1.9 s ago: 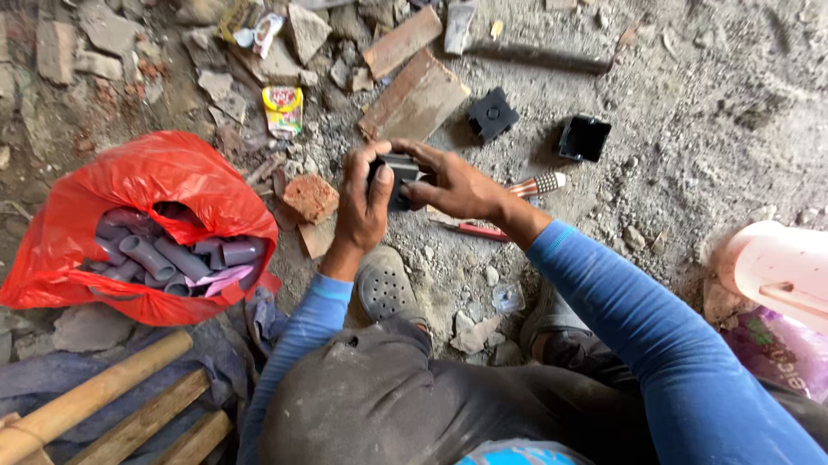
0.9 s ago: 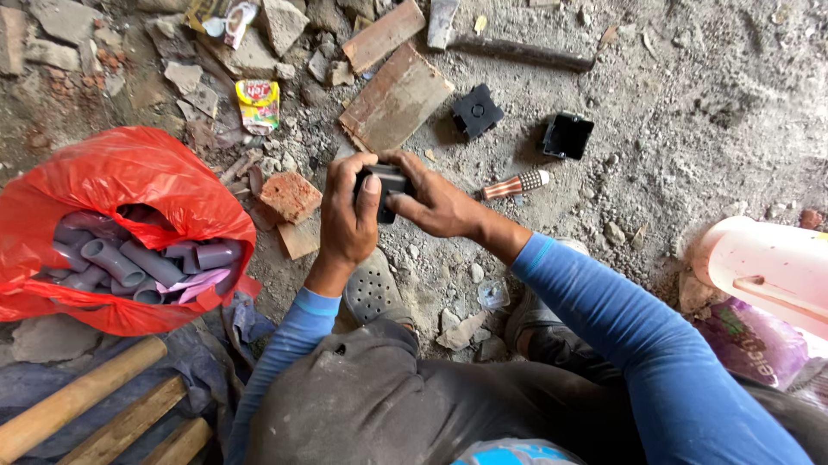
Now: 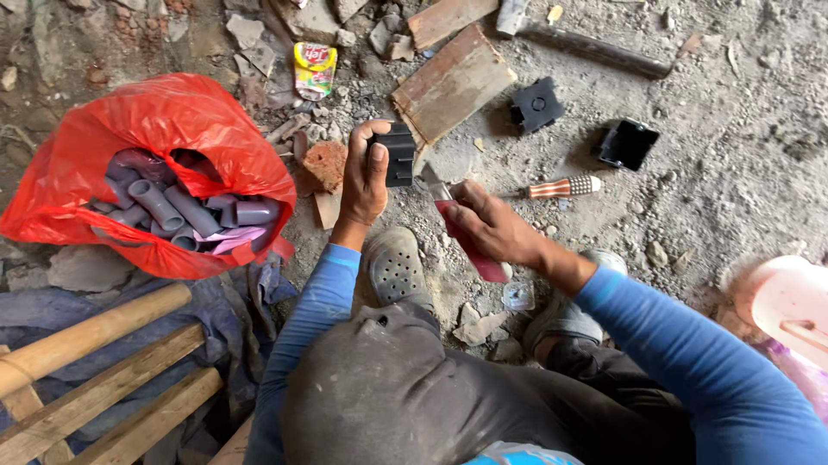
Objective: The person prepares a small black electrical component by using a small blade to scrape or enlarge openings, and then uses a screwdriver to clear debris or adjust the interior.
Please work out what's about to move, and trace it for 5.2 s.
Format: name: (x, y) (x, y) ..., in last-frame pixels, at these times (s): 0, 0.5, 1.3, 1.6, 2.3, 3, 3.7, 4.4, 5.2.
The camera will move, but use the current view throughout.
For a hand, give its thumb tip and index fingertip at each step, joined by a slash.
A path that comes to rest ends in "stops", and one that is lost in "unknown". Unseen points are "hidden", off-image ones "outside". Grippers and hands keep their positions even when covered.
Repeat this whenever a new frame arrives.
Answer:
black plastic electrical box: (395, 155) (384, 145) (406, 165) (414, 164) (420, 172) (421, 156) (363, 129) (439, 207) (431, 277)
red utility knife: (468, 236) (463, 212) (450, 189) (445, 183) (442, 185) (445, 178) (465, 160) (485, 190) (508, 223)
left hand: (377, 145)/(386, 127) (347, 134)/(360, 123) (415, 183)/(395, 146) (428, 191)/(401, 133) (429, 204)/(408, 139) (424, 192)/(420, 129) (390, 153)/(370, 113) (435, 236)/(438, 183) (441, 309)/(422, 262)
right hand: (448, 211)/(450, 207) (452, 192)/(447, 195) (450, 193)/(458, 199) (444, 191)/(455, 195) (445, 196)/(457, 197) (446, 187)/(457, 185) (472, 176)/(485, 176) (449, 204)/(449, 197) (442, 284)/(443, 275)

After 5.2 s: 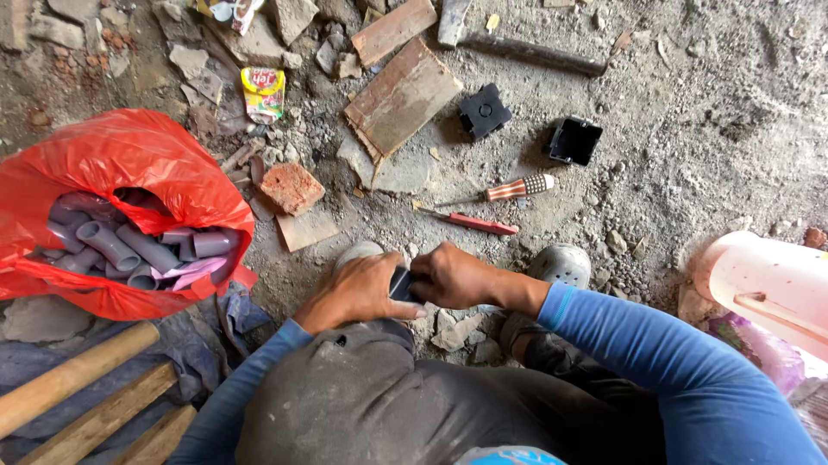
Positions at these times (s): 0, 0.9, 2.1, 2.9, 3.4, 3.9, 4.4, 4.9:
black plastic electrical box: (405, 284) (394, 307) (367, 177) (376, 180) (380, 176) (376, 183) (360, 197) (396, 249)
red utility knife: (472, 222) (472, 222) (432, 200) (390, 202) (393, 205) (399, 205) (445, 215) (493, 230)
left hand: (417, 315)/(397, 271) (409, 336)/(389, 298) (371, 193)/(351, 163) (367, 196)/(357, 157) (356, 184)/(361, 153) (356, 185)/(360, 156) (353, 209)/(353, 179) (386, 244)/(386, 228)
right hand: (416, 290)/(417, 281) (403, 315)/(409, 308) (435, 217)/(442, 205) (391, 221)/(407, 229) (391, 227)/(405, 225) (398, 222)/(411, 223) (436, 218)/(451, 193) (408, 249)/(410, 248)

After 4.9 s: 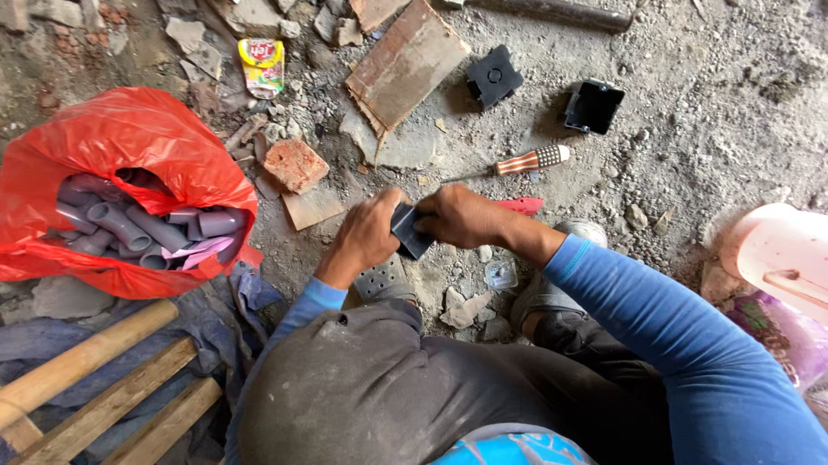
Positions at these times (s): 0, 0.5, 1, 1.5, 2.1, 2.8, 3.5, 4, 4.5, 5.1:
black plastic electrical box: (411, 230) (413, 249) (400, 214) (384, 206) (384, 212) (378, 215) (408, 205) (406, 203) (391, 200) (369, 219)
left hand: (401, 225)/(400, 207) (392, 234)/(388, 212) (391, 200)/(386, 178) (388, 198)/(359, 157) (393, 200)/(376, 162) (374, 195)/(369, 165) (427, 226)/(398, 148) (424, 225)/(404, 158) (375, 192)/(377, 142) (376, 192)/(366, 164)
right hand: (423, 229)/(425, 229) (426, 232)/(424, 230) (429, 201)/(414, 195) (414, 222)/(402, 168) (412, 221)/(402, 166) (410, 227)/(400, 175) (419, 183)/(423, 160) (428, 184)/(436, 169) (403, 211)/(412, 164) (385, 255)/(396, 188)

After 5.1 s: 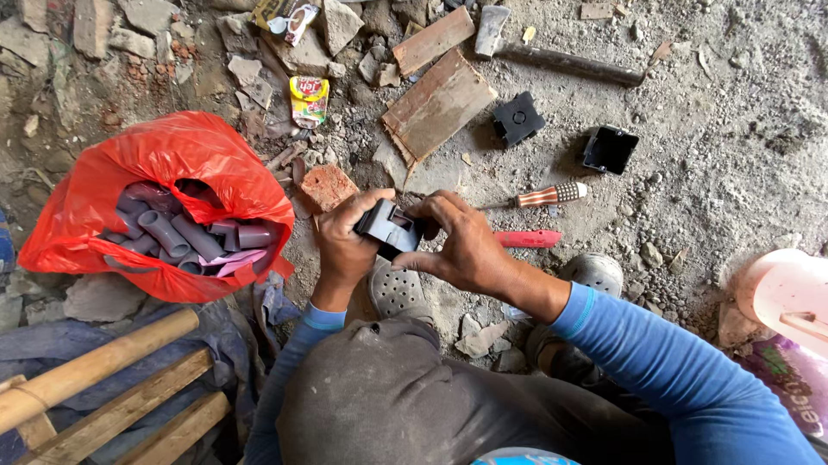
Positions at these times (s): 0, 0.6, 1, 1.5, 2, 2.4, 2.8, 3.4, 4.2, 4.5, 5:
black plastic electrical box: (391, 230) (405, 250) (378, 254) (415, 233) (633, 132) (682, 166) stops
black plastic electrical box: (517, 119) (517, 119) (517, 119) (517, 119) (517, 119) (517, 119) (493, 130) (413, 138) (404, 135) (484, 169) (668, 213)
left hand: (393, 216)/(387, 190) (419, 240)/(404, 217) (390, 241)/(397, 227) (411, 231)/(409, 205) (425, 208)/(425, 191) (426, 209)/(423, 195) (444, 195)/(435, 130) (397, 155)/(437, 138) (414, 163)/(418, 122) (490, 201)/(489, 144) (513, 224)/(497, 187)
right hand: (398, 271)/(413, 211) (430, 225)/(425, 236) (398, 243)/(400, 248) (459, 248)/(468, 217) (629, 138)/(615, 125) (539, 137)/(573, 84) (524, 126)/(491, 116) (489, 163)/(462, 190) (523, 258)/(525, 254) (546, 222)/(552, 162) (654, 245)/(661, 183)

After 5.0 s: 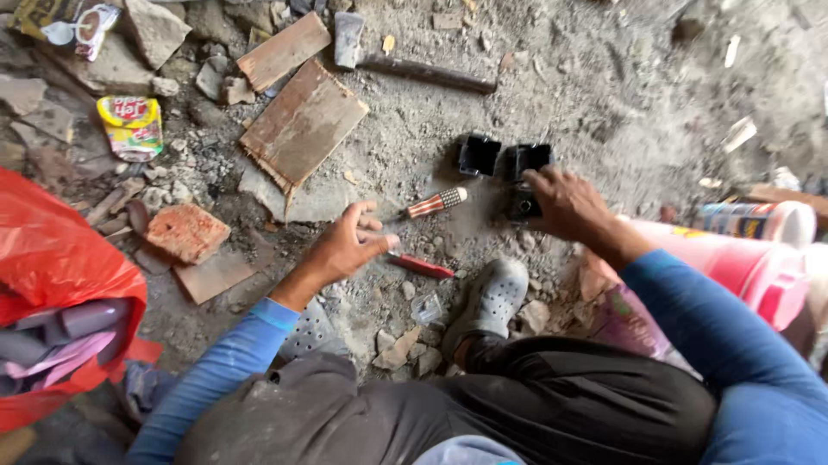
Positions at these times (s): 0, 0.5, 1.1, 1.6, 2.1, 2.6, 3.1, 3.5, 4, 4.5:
black plastic electrical box: (479, 155) (447, 154) (328, 211) (297, 215) (284, 223) (281, 220) (288, 211) (295, 211) (297, 213) (301, 214)
red utility knife: (418, 265) (418, 265) (418, 265) (412, 256) (385, 244) (329, 216) (318, 225) hidden hidden hidden
left hand: (395, 242)/(374, 203) (372, 231)/(359, 202) (349, 230)/(336, 204) (303, 234)/(289, 196) (321, 240)/(272, 186) (304, 218)/(289, 184) (293, 189)/(294, 185) (294, 187)/(291, 187) (291, 190)/(285, 189) (292, 193)/(285, 191)
right hand: (521, 229)/(515, 173) (471, 178)/(457, 133) (390, 232)/(365, 200) (417, 268)/(425, 255) (393, 248)/(396, 248) (342, 224)/(352, 221) (322, 232)/(339, 235) (316, 234)/(329, 234) (321, 238)/(332, 237) (313, 239)/(324, 237)

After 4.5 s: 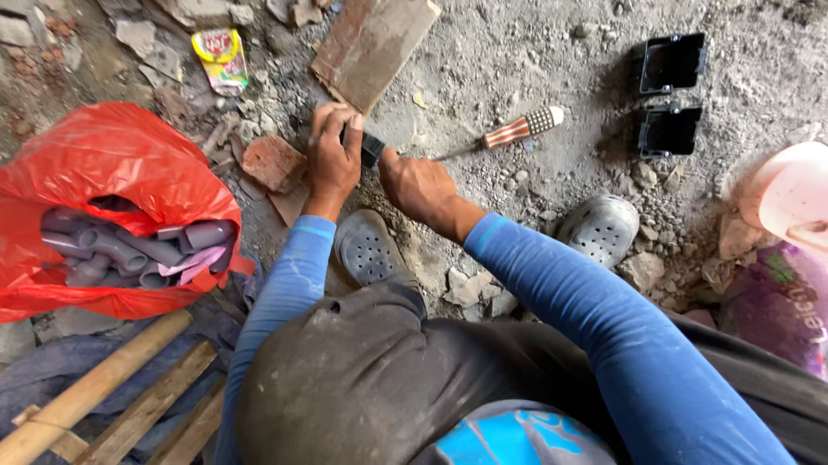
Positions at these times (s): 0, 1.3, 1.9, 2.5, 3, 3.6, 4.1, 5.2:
black plastic electrical box: (366, 146) (359, 140) (367, 127) (359, 142) (362, 134) (376, 137) (392, 121) (385, 116)
left hand: (358, 118)/(353, 115) (376, 138)/(362, 130) (383, 131)/(371, 119) (366, 101)/(357, 108) (375, 88)/(355, 99) (372, 97)/(370, 91) (396, 98)/(376, 89) (403, 109)/(381, 98)
right hand: (383, 169)/(395, 166) (393, 175)/(398, 173) (391, 167)/(394, 165) (406, 156)/(419, 159) (400, 166)/(416, 165) (400, 154)/(412, 150) (410, 149)/(424, 152) (412, 148)/(424, 155)

